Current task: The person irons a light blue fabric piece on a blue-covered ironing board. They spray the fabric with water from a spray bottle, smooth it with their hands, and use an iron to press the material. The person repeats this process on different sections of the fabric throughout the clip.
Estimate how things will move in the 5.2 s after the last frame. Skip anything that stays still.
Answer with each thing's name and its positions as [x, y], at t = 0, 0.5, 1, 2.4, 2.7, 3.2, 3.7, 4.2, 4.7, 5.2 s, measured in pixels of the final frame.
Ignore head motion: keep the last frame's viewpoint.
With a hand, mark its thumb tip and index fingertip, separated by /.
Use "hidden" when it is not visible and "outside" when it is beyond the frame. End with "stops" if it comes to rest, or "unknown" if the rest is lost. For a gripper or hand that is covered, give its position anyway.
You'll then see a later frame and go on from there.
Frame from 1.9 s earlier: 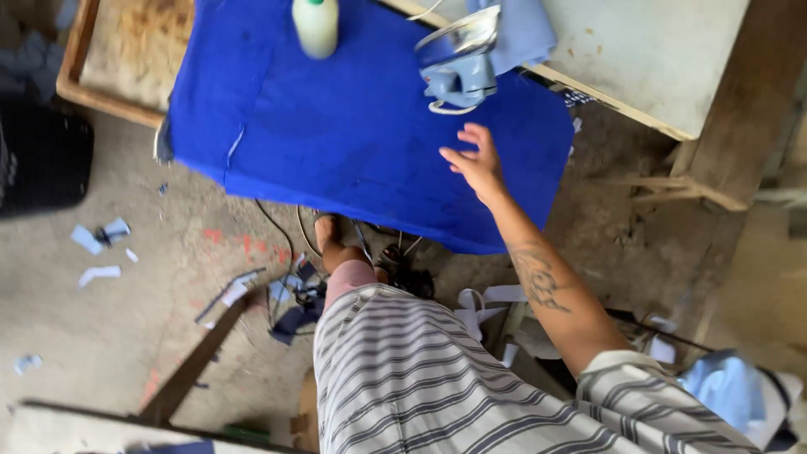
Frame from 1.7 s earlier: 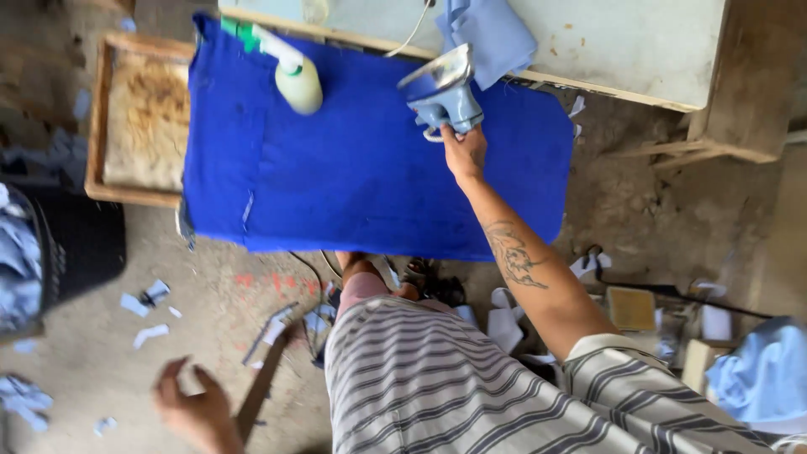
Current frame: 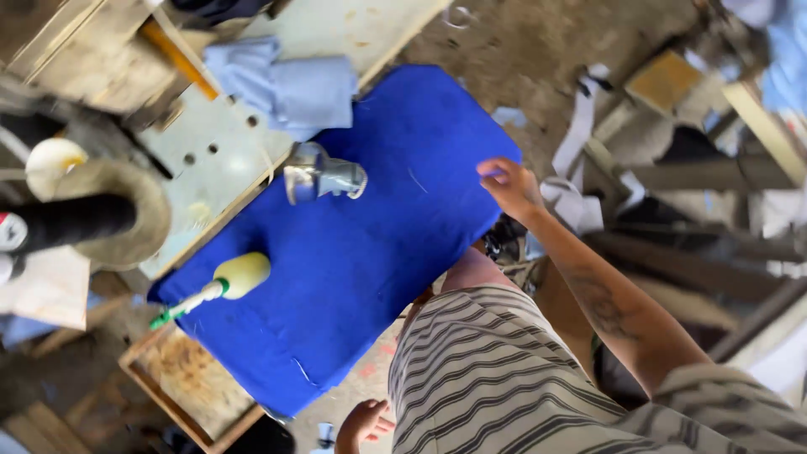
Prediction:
light blue and navy fabric panel: hidden hidden hidden hidden hidden hidden [686, 422] [686, 422] [673, 434] outside
folded light blue fabric piece: [315, 92] [323, 77] [329, 35] outside stops
light blue fabric piece: [252, 76] [252, 76] [252, 76] [287, 95] [304, 56] outside [331, 42] stops
right hand: [484, 180]/[477, 171] [316, 124]/[282, 91] [327, 14]/[314, 3] [301, 94]/[306, 80] [303, 6]/[303, 8] outside outside [440, 338]/[438, 347] outside outside

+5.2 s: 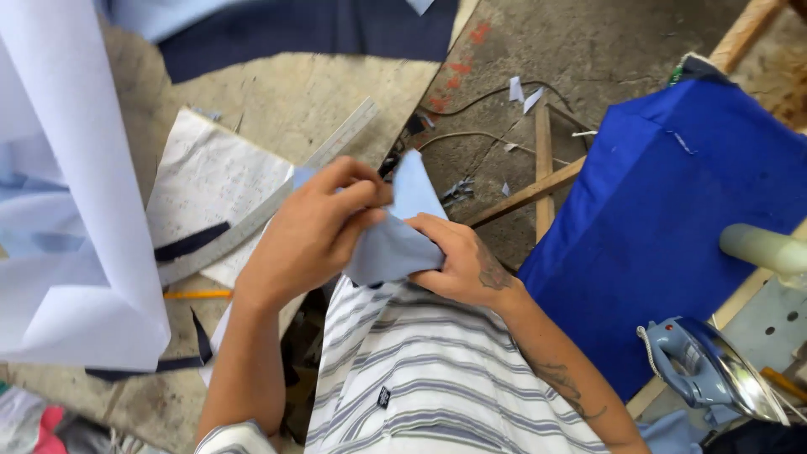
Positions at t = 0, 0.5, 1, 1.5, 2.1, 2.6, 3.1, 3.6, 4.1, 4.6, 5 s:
light blue and navy fabric panel: [393, 233] [528, 203] [555, 239] [618, 308] [557, 262] [576, 282] [581, 261] [580, 255] [573, 258] [565, 256] [610, 308]
left hand: [382, 215]/[375, 221] [492, 219]/[516, 155] [507, 145]/[528, 138] [667, 183]/[690, 201] [591, 169]/[605, 182] [665, 181]/[669, 195] [674, 165]/[669, 143] [664, 149]/[677, 133] [640, 156]/[661, 137] [616, 143]/[615, 140] [747, 213]/[752, 212]
right hand: [411, 264]/[402, 243] [622, 238]/[622, 234] [650, 361]/[685, 339] [635, 448]/[657, 449] [531, 362]/[538, 366] [586, 433]/[578, 428] [561, 350]/[544, 348] [561, 344]/[555, 351] [577, 337]/[560, 338] [554, 340]/[547, 342] [611, 433]/[612, 441]

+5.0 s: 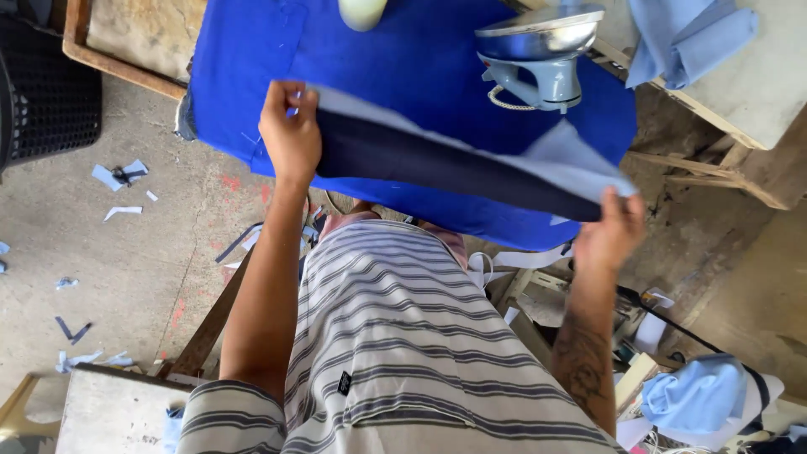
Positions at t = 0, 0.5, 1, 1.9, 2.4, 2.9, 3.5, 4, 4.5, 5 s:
light blue and navy fabric panel: [460, 161] [445, 158] [446, 168] [447, 164] [434, 157] [440, 158] [437, 161] [439, 158] [445, 155] [450, 150]
left hand: [308, 96]/[304, 95] [306, 118]/[304, 116] [315, 148]/[299, 145] [327, 108]/[324, 92] [299, 175]/[292, 175] [306, 138]/[303, 142] [309, 154]/[299, 147] [302, 145]/[282, 151] [391, 175]/[397, 149] [385, 167]/[398, 137]
right hand: [608, 192]/[622, 186] [527, 193]/[547, 184] [505, 216]/[531, 212] [506, 213]/[522, 220] [505, 218]/[520, 221] [504, 216]/[518, 221] [504, 217]/[517, 221] [506, 217]/[519, 221] [507, 171]/[521, 154] [531, 182]/[538, 176]

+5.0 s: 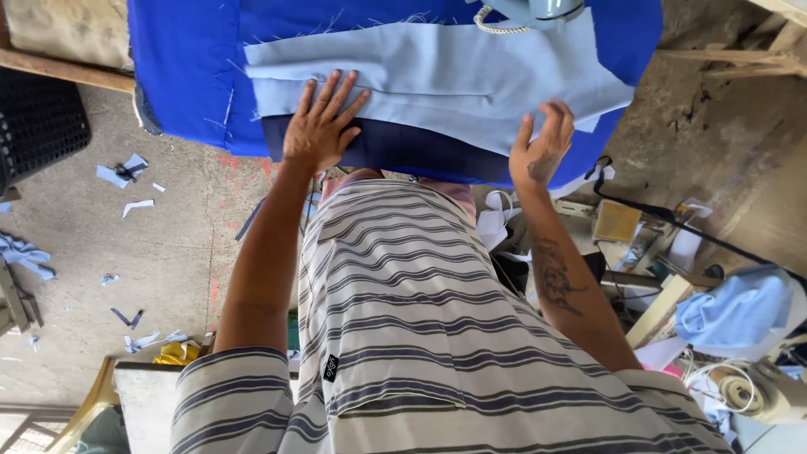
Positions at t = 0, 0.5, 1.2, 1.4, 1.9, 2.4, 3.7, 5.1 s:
left hand: [362, 129]/[370, 91] [424, 165]/[443, 137] [425, 182]/[443, 130] [427, 177]/[443, 130] [286, 118]/[271, 125] [278, 108]/[263, 108] [286, 115]/[269, 122] [409, 131]/[364, 62]
right hand: [530, 117]/[538, 108] [495, 156]/[508, 158] [496, 151]/[511, 141] [491, 156]/[505, 144] [494, 161]/[505, 153] [508, 162]/[519, 147] [505, 158]/[526, 140] [418, 183]/[471, 111]

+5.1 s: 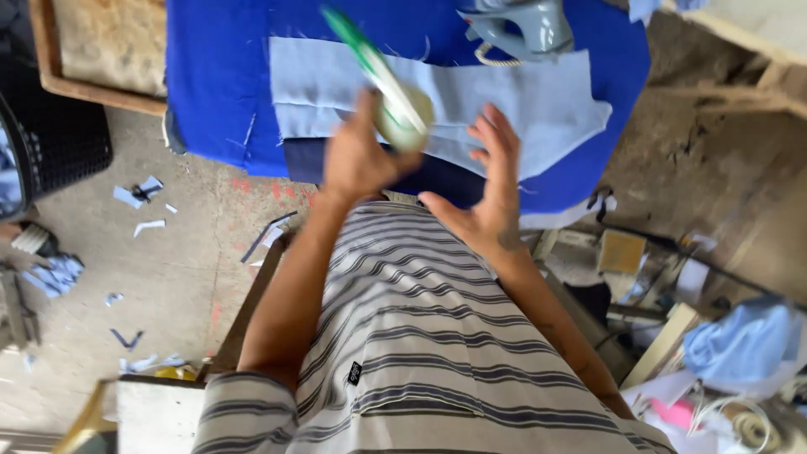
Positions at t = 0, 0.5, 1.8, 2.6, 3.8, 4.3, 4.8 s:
spray bottle with green nozzle: [393, 103] [412, 185] [460, 198] [478, 216] [520, 272] [501, 250] [434, 191]
light blue and navy fabric panel: [441, 120] [441, 120] [441, 120] [441, 120] [417, 120] [419, 120] [424, 114]
left hand: [416, 144]/[376, 80] [408, 242]/[395, 233] [338, 349]/[387, 321] [325, 258]/[312, 219] [286, 144]/[273, 135] [297, 141]/[287, 139] [297, 138]/[289, 138]
right hand: [425, 188]/[475, 121] [389, 186]/[375, 175] [433, 191]/[426, 173] [461, 199]/[456, 189] [520, 244]/[518, 241] [501, 231]/[495, 221] [436, 195]/[428, 186]

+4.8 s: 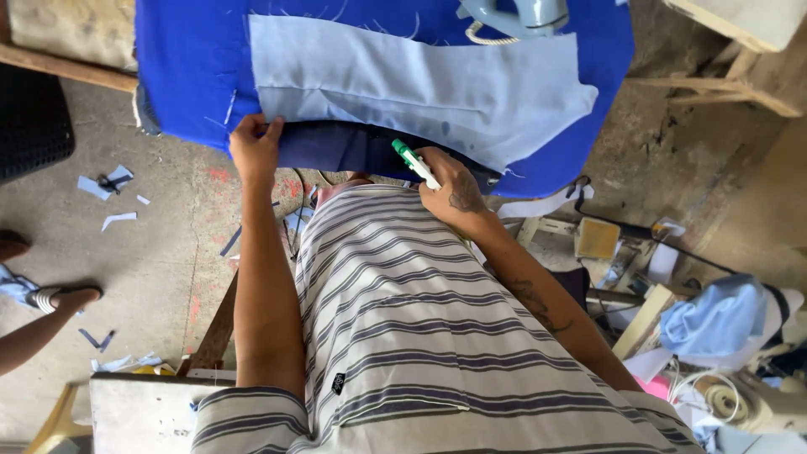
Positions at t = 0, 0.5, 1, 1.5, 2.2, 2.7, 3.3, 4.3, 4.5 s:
spray bottle with green nozzle: [422, 174] [370, 156] outside outside stops
light blue and navy fabric panel: [410, 98] [405, 98] [380, 101] [391, 104] [401, 105] [407, 102] [410, 110] [396, 108] [398, 105]
left hand: [278, 118]/[270, 119] [272, 136]/[262, 115] [265, 132]/[257, 118] [268, 125]/[263, 124] [266, 120]/[263, 120] [264, 106]/[261, 104] [268, 105]/[261, 103] [252, 133]/[246, 132] [253, 127]/[246, 127]
right hand: [425, 174]/[417, 166] [358, 153]/[339, 130] outside unknown

